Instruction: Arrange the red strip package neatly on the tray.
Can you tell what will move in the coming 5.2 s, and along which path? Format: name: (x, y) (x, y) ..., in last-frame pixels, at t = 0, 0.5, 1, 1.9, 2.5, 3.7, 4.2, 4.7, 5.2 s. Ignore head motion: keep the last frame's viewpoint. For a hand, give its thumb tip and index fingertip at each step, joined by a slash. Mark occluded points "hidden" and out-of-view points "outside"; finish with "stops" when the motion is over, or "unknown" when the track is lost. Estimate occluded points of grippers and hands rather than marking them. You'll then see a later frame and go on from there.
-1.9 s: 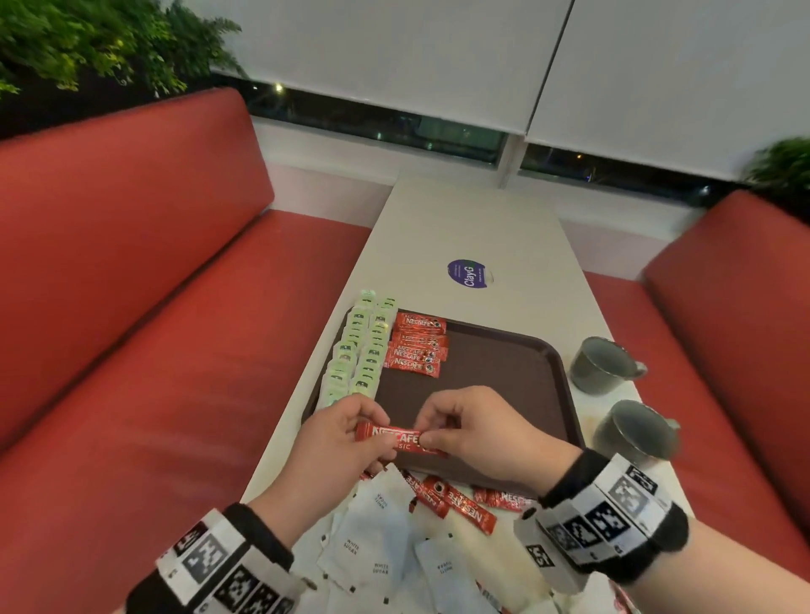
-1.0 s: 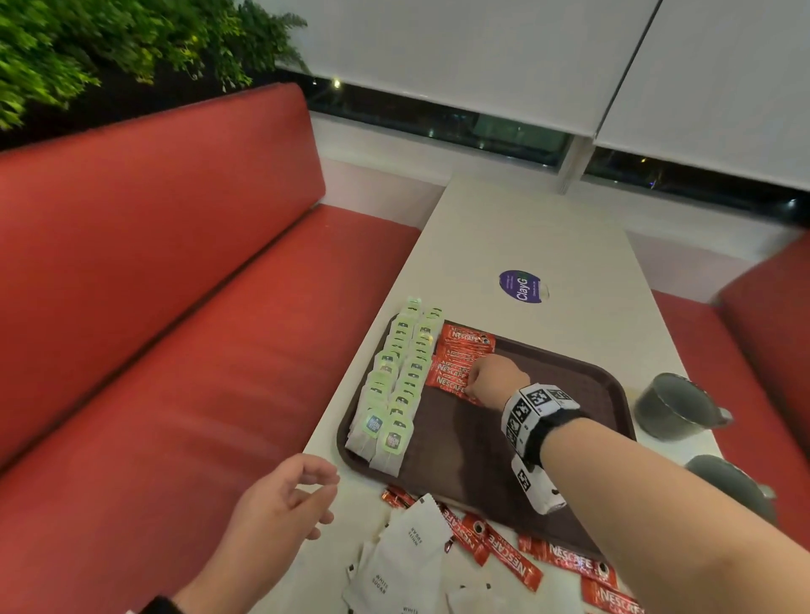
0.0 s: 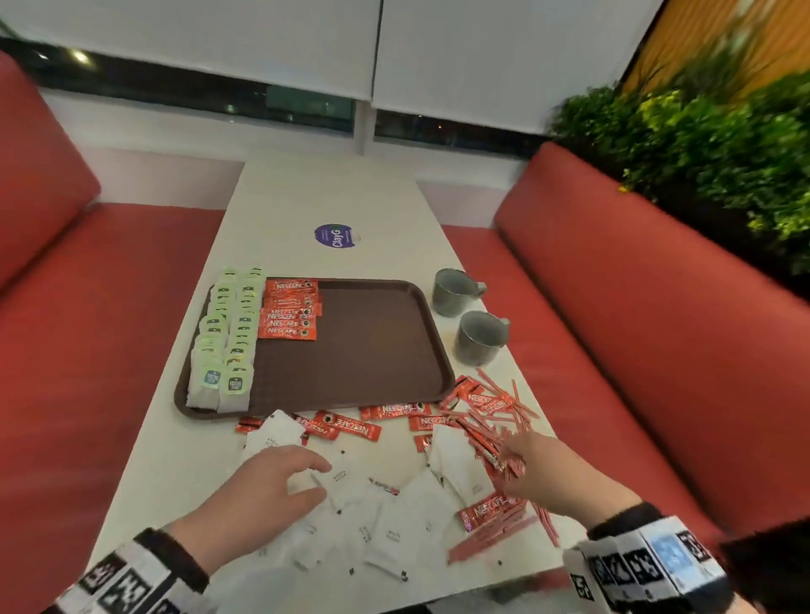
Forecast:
red Nescafe sachet: (485, 510) (471, 508) (417, 437) (310, 403) (299, 389) (289, 411) (231, 410) (158, 414) (150, 415)
red Nescafe sachet: (394, 410) (394, 410) (394, 410) (365, 398) (341, 387) (324, 381) (292, 432) (288, 336) (278, 329)
red Nescafe sachet: (348, 425) (348, 425) (348, 425) (342, 427) (336, 391) (300, 401) (239, 411) (181, 433) (177, 434)
left hand: (330, 482)/(341, 466) (358, 530)/(369, 500) (412, 474)/(423, 425) (317, 403)/(311, 428) (324, 396)/(321, 411) (325, 416)/(320, 433) (270, 415)/(263, 430) (195, 433)/(193, 431) (201, 432)/(190, 431)
right hand: (505, 480)/(496, 458) (483, 500)/(468, 492) (400, 454)/(417, 443) (355, 439)/(360, 420) (348, 402)/(353, 407) (322, 405)/(320, 402) (307, 435)/(315, 432) (307, 329)/(308, 333) (296, 326)/(299, 324)

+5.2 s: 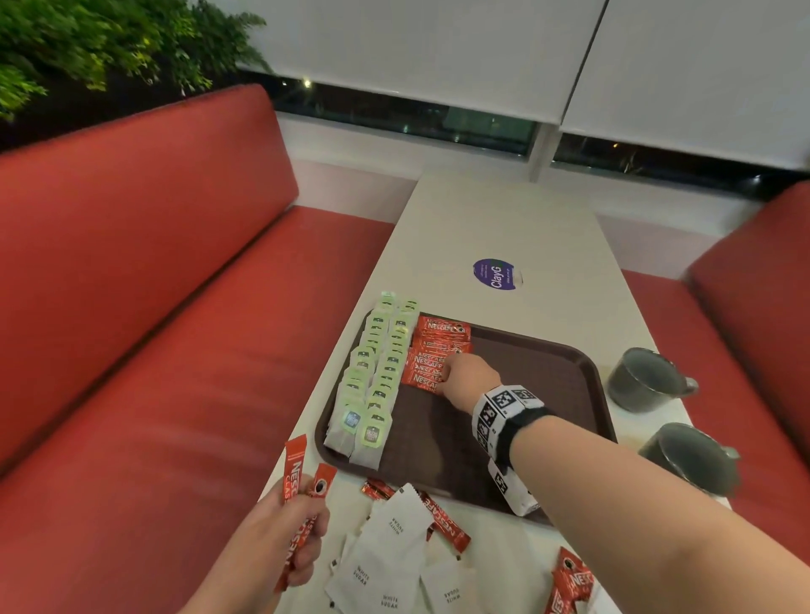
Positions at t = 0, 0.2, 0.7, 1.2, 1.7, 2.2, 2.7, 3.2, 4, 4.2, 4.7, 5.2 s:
red Nescafe sachet: (292, 473) (293, 465) (285, 459) (279, 460) (349, 441) (356, 435) (321, 460) (302, 494) (332, 464) (369, 469) (413, 475) (444, 443)
red Nescafe sachet: (311, 505) (312, 497) (304, 486) (299, 488) (383, 458) (426, 484) (442, 402) (429, 388) (427, 403) stops
left hand: (334, 513)/(323, 501) (333, 505)/(322, 494) (332, 495)/(316, 487) (318, 491)/(309, 484) (384, 471)/(388, 475) (390, 473)/(395, 483) (323, 479)/(326, 487) (303, 506)/(306, 528) (327, 475)/(339, 489) (358, 479)/(372, 493) (394, 508)/(408, 530) (332, 543)/(339, 551)
right hand: (441, 379)/(444, 378) (438, 379)/(445, 376) (463, 342)/(457, 344) (462, 335)/(460, 338) (385, 461)/(388, 456) (463, 455)/(468, 471) (475, 404)/(480, 408) (451, 390)/(454, 396) (456, 374)/(453, 373) (384, 458)/(388, 448) (385, 514)/(384, 499) (460, 443)/(450, 437)

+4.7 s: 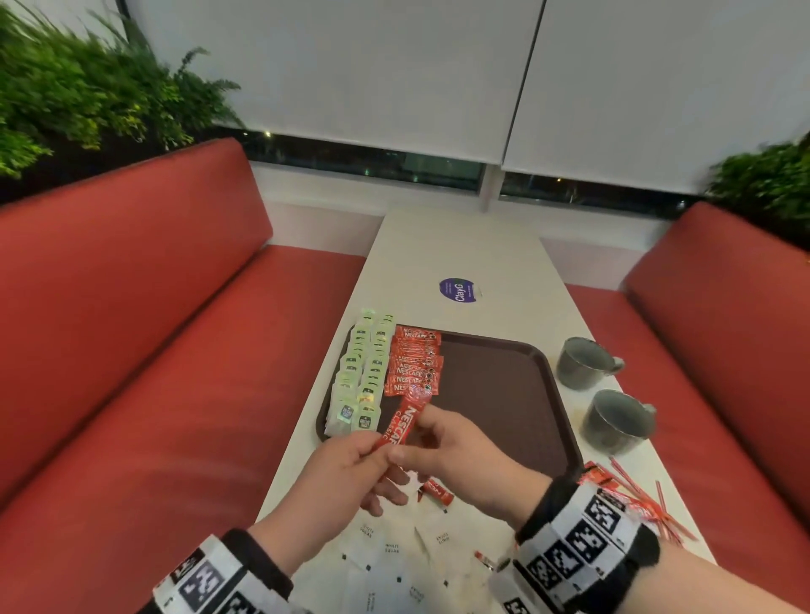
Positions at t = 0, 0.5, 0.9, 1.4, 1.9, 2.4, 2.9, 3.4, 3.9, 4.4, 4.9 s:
red Nescafe sachet: (405, 419) (426, 412) (402, 393) (402, 393) (410, 393) stops
red Nescafe sachet: (437, 491) (437, 491) (437, 491) (437, 491) (437, 491) (426, 481) (466, 490) (540, 490) (509, 528) (505, 416) (431, 420)
red Nescafe sachet: (373, 465) (373, 465) (373, 465) (373, 465) (373, 465) (378, 466) (394, 470) (385, 466) (377, 461) (407, 450) (399, 428)
red Nescafe sachet: (526, 539) (526, 539) (526, 539) (526, 539) (526, 539) (526, 539) (526, 539) (526, 539) (514, 534) (489, 455) (419, 461)
left hand: (392, 448)/(404, 461) (344, 491)/(350, 496) (343, 512)/(347, 517) (339, 521)/(343, 526) (345, 525)/(353, 527) (361, 473)/(377, 467) (364, 465)/(360, 470) (364, 470)/(362, 477) (355, 459)/(350, 470) (393, 434)/(401, 431) (393, 384)/(419, 418)
right hand: (386, 450)/(384, 439) (439, 412)/(430, 409) (422, 388)/(418, 387) (422, 387)/(421, 386) (415, 371)/(412, 381) (438, 485)/(432, 481) (502, 489)/(490, 492) (524, 507)/(540, 508) (537, 526)/(522, 529) (487, 440)/(505, 451) (417, 442)/(422, 449)

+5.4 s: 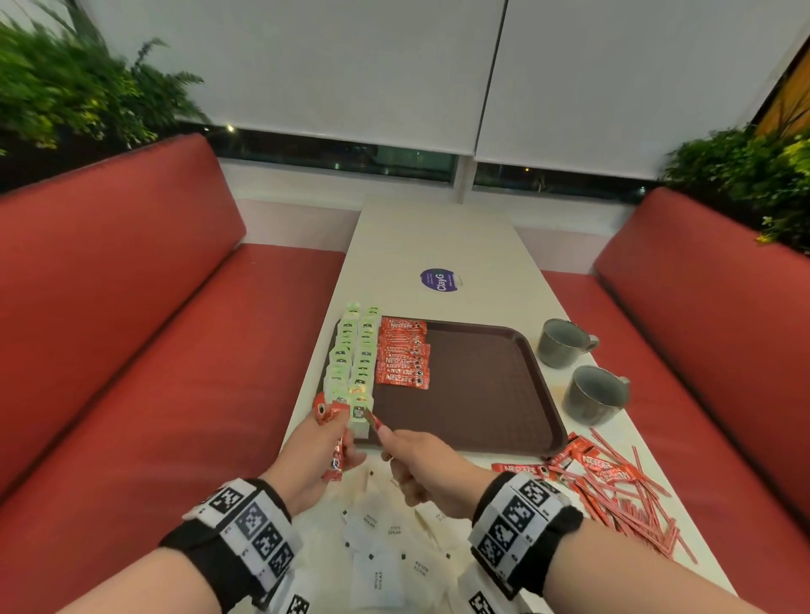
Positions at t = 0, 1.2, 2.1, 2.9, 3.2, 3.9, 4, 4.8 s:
red Nescafe sachet: (329, 424) (316, 443) (312, 431) (382, 416) (382, 427) (337, 462) (333, 462) (357, 436)
red Nescafe sachet: (337, 446) (317, 436) (327, 445) (412, 407) (415, 408) (392, 386) (389, 387) (398, 387)
red Nescafe sachet: (375, 423) (403, 388) (401, 378) stops
left hand: (351, 411)/(358, 412) (322, 421)/(325, 427) (336, 429)/(338, 427) (407, 423)/(403, 427) (407, 428)/(407, 436) (340, 444)/(346, 447) (335, 447)/(341, 449) (342, 440)/(363, 423)
right hand: (377, 425)/(386, 457) (410, 389)/(415, 391) (397, 355)/(403, 361) (418, 402)/(424, 401) (405, 424)/(404, 422) (403, 384)/(398, 383) (402, 384)/(396, 383) (387, 355)/(389, 361)

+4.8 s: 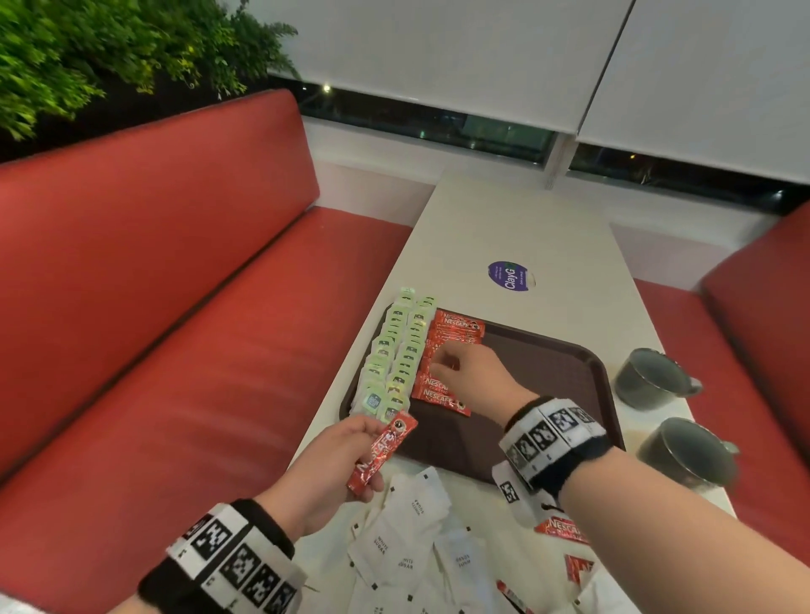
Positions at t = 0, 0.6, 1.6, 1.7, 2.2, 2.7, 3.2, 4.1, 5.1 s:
red Nescafe sachet: (382, 452) (421, 488) (437, 398) stops
red Nescafe sachet: (513, 596) (513, 596) (513, 596) (513, 596) (513, 596) (513, 596) (529, 608) (517, 528) (428, 505)
red Nescafe sachet: (561, 529) (561, 529) (561, 529) (561, 529) (561, 529) (561, 529) (561, 529) (560, 526) (548, 496)
left hand: (365, 453)/(392, 438) (414, 491)/(414, 484) (339, 500)/(344, 491) (336, 504)/(341, 495) (344, 511)/(352, 506) (494, 606)/(507, 593) (513, 594)/(516, 582) (487, 514)/(496, 514) (448, 459)/(439, 465)
right hand: (434, 362)/(435, 369) (452, 492)/(456, 496) (463, 399)/(465, 404) (463, 398)/(465, 404) (527, 421)/(533, 425) outside/(643, 600) (594, 613)/(601, 560) (598, 550)/(571, 519) (571, 516)/(569, 506)

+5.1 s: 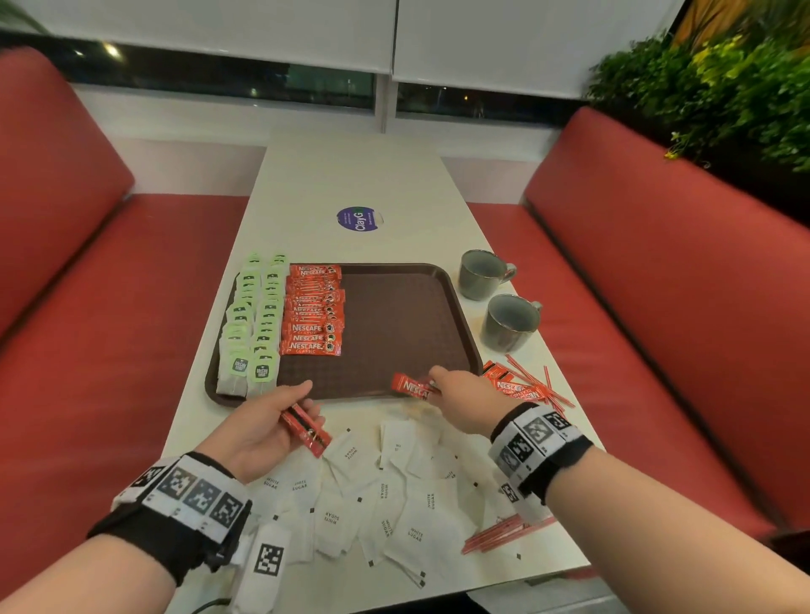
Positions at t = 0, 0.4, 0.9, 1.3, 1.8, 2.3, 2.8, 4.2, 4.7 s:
red Nescafe sachet: (305, 428) (326, 460) (341, 469) (316, 443) (326, 443) (323, 459) (321, 430) (284, 452) (318, 385)
red Nescafe sachet: (414, 386) (357, 420) (359, 450) hidden hidden hidden (332, 423) (299, 441) (329, 359)
red Nescafe sachet: (513, 386) (513, 386) (513, 386) (513, 386) (500, 388) (500, 394) (505, 365) (444, 365) (357, 367)
left hand: (314, 384)/(305, 391) (374, 377)/(371, 400) (376, 380)/(396, 391) (364, 394)/(337, 408) (373, 399)/(356, 410) (372, 409)/(354, 422) (354, 387)/(360, 388) (311, 384)/(307, 400) (354, 358)/(352, 365)
right hand: (430, 392)/(430, 387) (352, 418)/(346, 434) (359, 370)/(352, 346) (535, 384)/(515, 367) (515, 391)/(507, 378) (516, 393)/(508, 384) (523, 366)/(522, 368) (470, 374)/(463, 378) (378, 386)/(375, 392)

